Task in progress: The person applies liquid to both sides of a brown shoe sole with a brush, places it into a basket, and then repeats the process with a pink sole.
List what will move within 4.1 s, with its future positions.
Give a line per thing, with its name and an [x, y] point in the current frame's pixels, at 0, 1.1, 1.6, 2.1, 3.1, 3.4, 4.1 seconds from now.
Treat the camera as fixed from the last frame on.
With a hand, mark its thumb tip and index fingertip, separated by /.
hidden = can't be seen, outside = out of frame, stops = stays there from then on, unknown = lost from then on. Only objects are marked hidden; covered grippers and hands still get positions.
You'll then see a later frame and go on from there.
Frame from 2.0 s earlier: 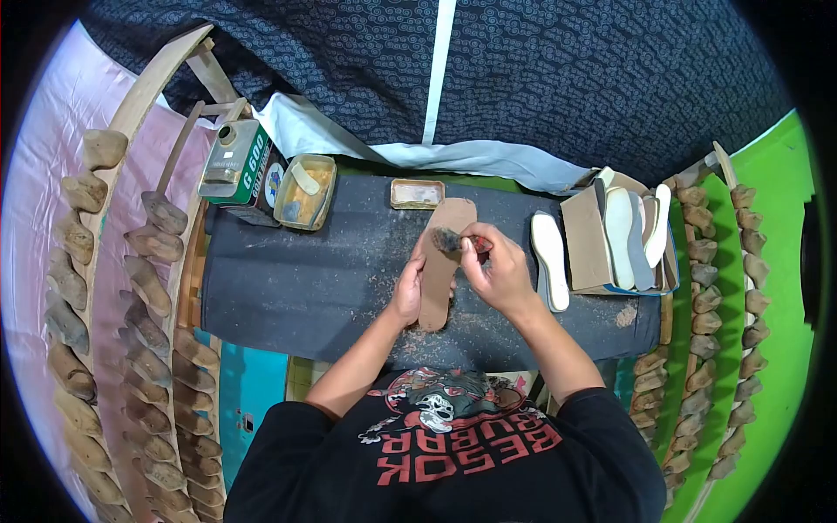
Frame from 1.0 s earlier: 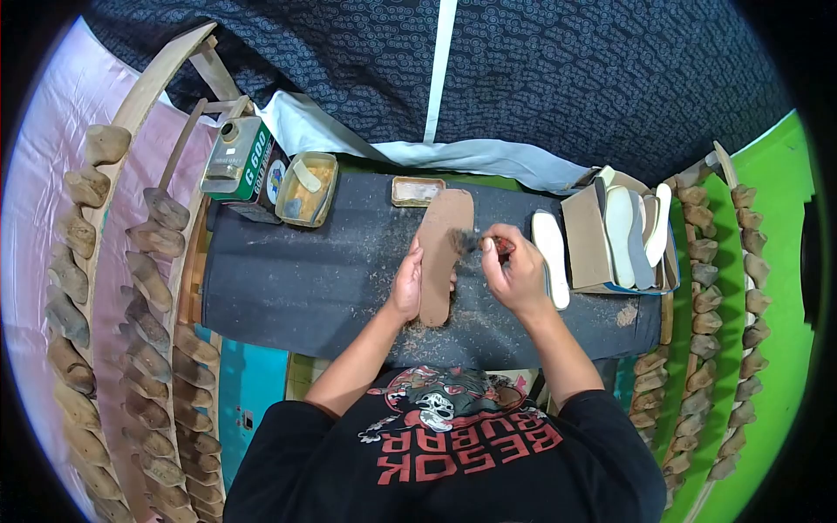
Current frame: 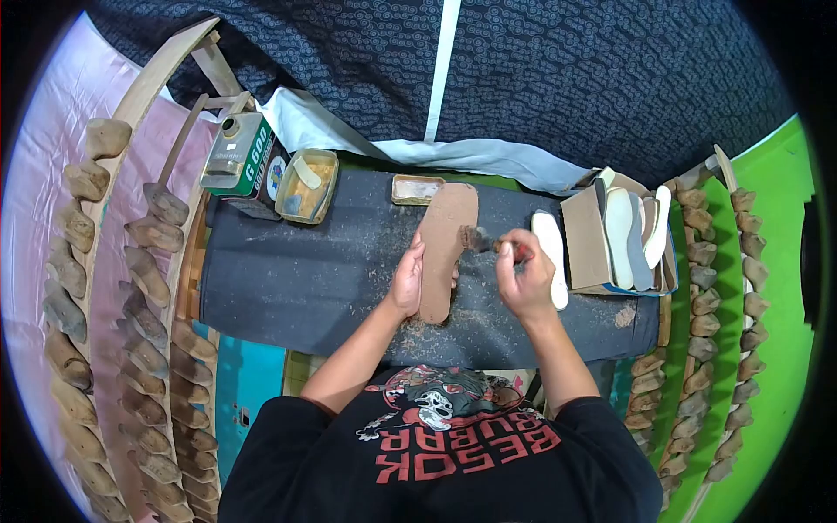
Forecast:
red-handled brush: [493, 245] [495, 229] [487, 228] [486, 226] [469, 252] [493, 240] [475, 236]
left hand: [421, 242]/[434, 220] [421, 240]/[442, 220] [416, 236]/[447, 221] [408, 233]/[448, 220] [403, 223]/[441, 205] [408, 225]/[448, 209] [392, 232]/[430, 215]
right hand: [503, 244]/[507, 237] [501, 232]/[507, 225] [492, 230]/[495, 224] [490, 228]/[495, 222] [478, 250]/[484, 243] [499, 241]/[505, 233] [483, 233]/[488, 227]

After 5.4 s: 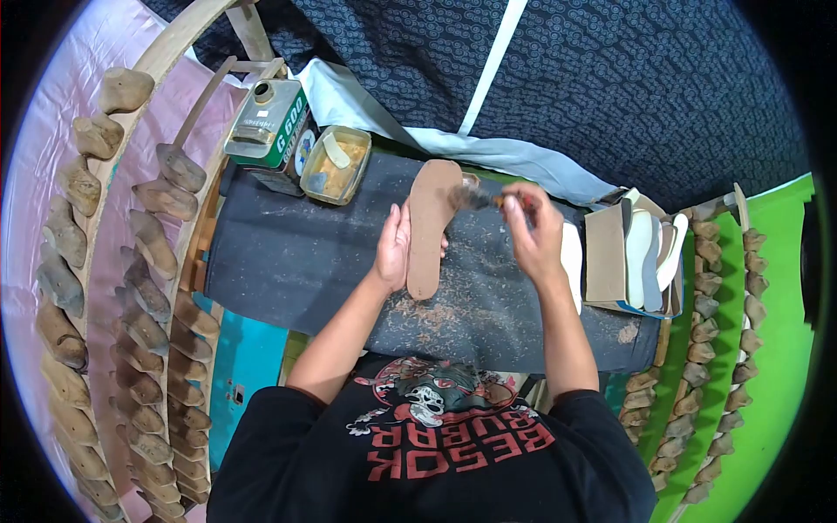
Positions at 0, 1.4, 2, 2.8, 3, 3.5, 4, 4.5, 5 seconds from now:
brown shoe sole: [428, 228] [477, 225] [470, 215] [475, 219] [478, 218] [477, 215] [477, 212] [478, 210] [484, 213]
red-handled brush: [490, 201] [507, 241] [487, 289] [489, 281] [510, 243] [504, 276] [517, 269] [508, 287] [515, 274]
left hand: [394, 206]/[431, 194] [432, 190]/[482, 183] [428, 180]/[476, 177] [425, 184]/[477, 178] [437, 185]/[481, 180] [457, 196]/[483, 192] [454, 192]/[484, 193] [453, 190]/[482, 187] [459, 192]/[492, 192]
right hand: [508, 202]/[508, 193] [511, 252]/[516, 237] [491, 295]/[496, 281] [492, 288]/[496, 276] [515, 248]/[519, 237] [510, 280]/[513, 268] [524, 263]/[533, 254] [520, 282]/[529, 276] [528, 265]/[535, 260]

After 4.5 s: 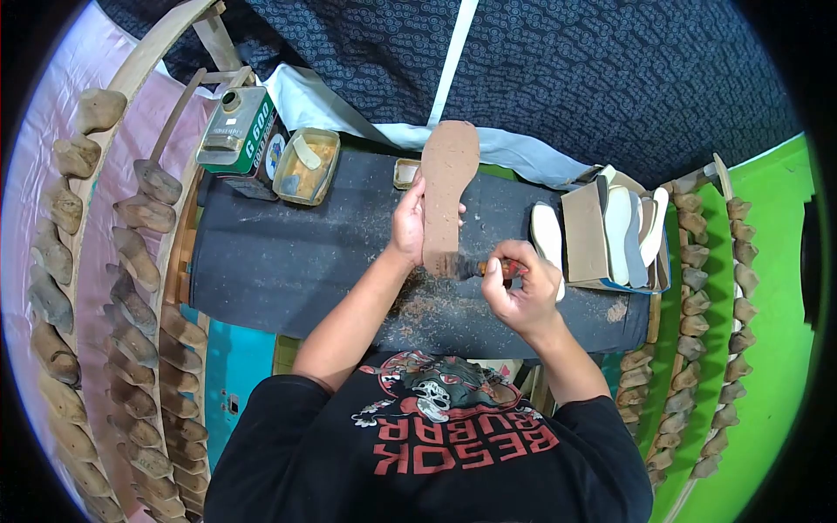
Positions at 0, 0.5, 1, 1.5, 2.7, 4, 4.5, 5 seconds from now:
brown shoe sole: [445, 196] [451, 198] [451, 202] [459, 205] [455, 210] [456, 230] stops
red-handled brush: [476, 268] [481, 254] [479, 241] [487, 223] [515, 219] [534, 184] [511, 189] [502, 183]
left hand: [417, 178]/[447, 173] [424, 180]/[458, 177] [424, 183]/[461, 183] [433, 190]/[457, 172] [428, 189]/[458, 177] [434, 213]/[452, 193] stops
right hand: [488, 262]/[496, 255] [494, 244]/[500, 238] [488, 234]/[495, 226] [498, 217]/[506, 211] [526, 214]/[534, 207] [551, 182]/[555, 175] [529, 186]/[532, 178] [515, 181]/[522, 173]

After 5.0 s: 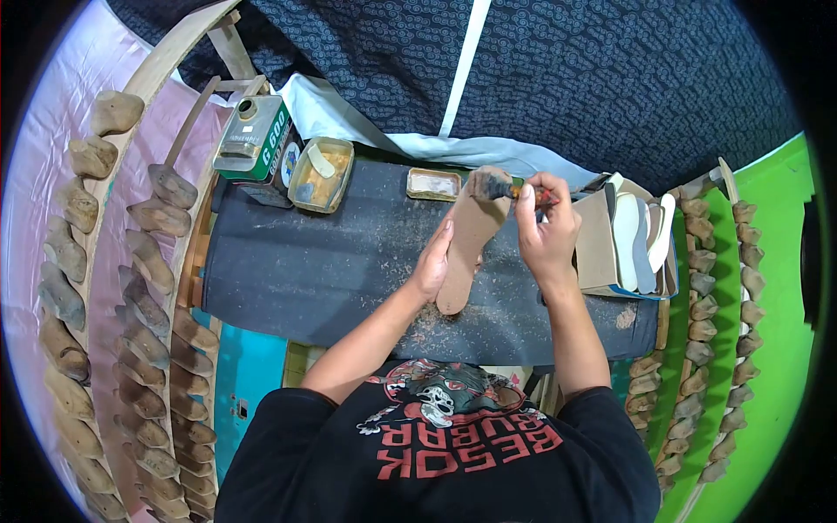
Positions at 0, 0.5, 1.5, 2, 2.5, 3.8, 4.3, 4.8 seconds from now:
brown shoe sole: [468, 237] [471, 240] [460, 225] [457, 222] [465, 231] [370, 256] [447, 271] [478, 301]
red-handled brush: [514, 191] [521, 180] [556, 181] [516, 221] [551, 174] [454, 189] [461, 192] [461, 192]
left hand: [449, 220]/[467, 200] [454, 224]/[473, 203] [438, 211]/[464, 201] [434, 207]/[462, 202] [442, 216]/[472, 208] [350, 247]/[366, 233] [431, 254]/[455, 248] [464, 277]/[486, 302]
right hand: [526, 188]/[533, 181] [537, 174]/[539, 172] [576, 177]/[577, 176] [532, 213]/[536, 210] [567, 171]/[571, 167] [475, 187]/[479, 186] [515, 249]/[500, 250] [555, 255]/[511, 255]

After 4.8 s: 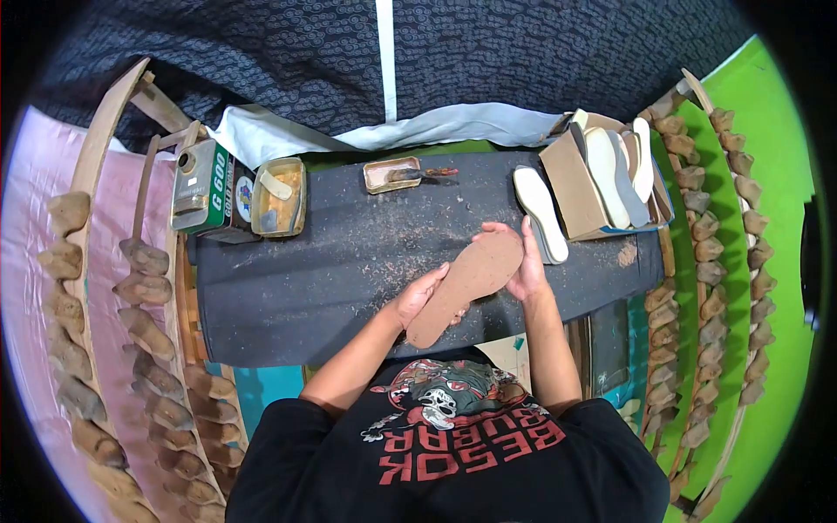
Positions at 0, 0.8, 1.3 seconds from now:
brown shoe sole: [463, 284] [472, 275] [396, 385]
left hand: [442, 263]/[473, 282] [409, 316]/[439, 298] [351, 430]/[361, 404]
right hand: [531, 216]/[485, 227] [519, 206]/[490, 223] [436, 312]/[410, 327]

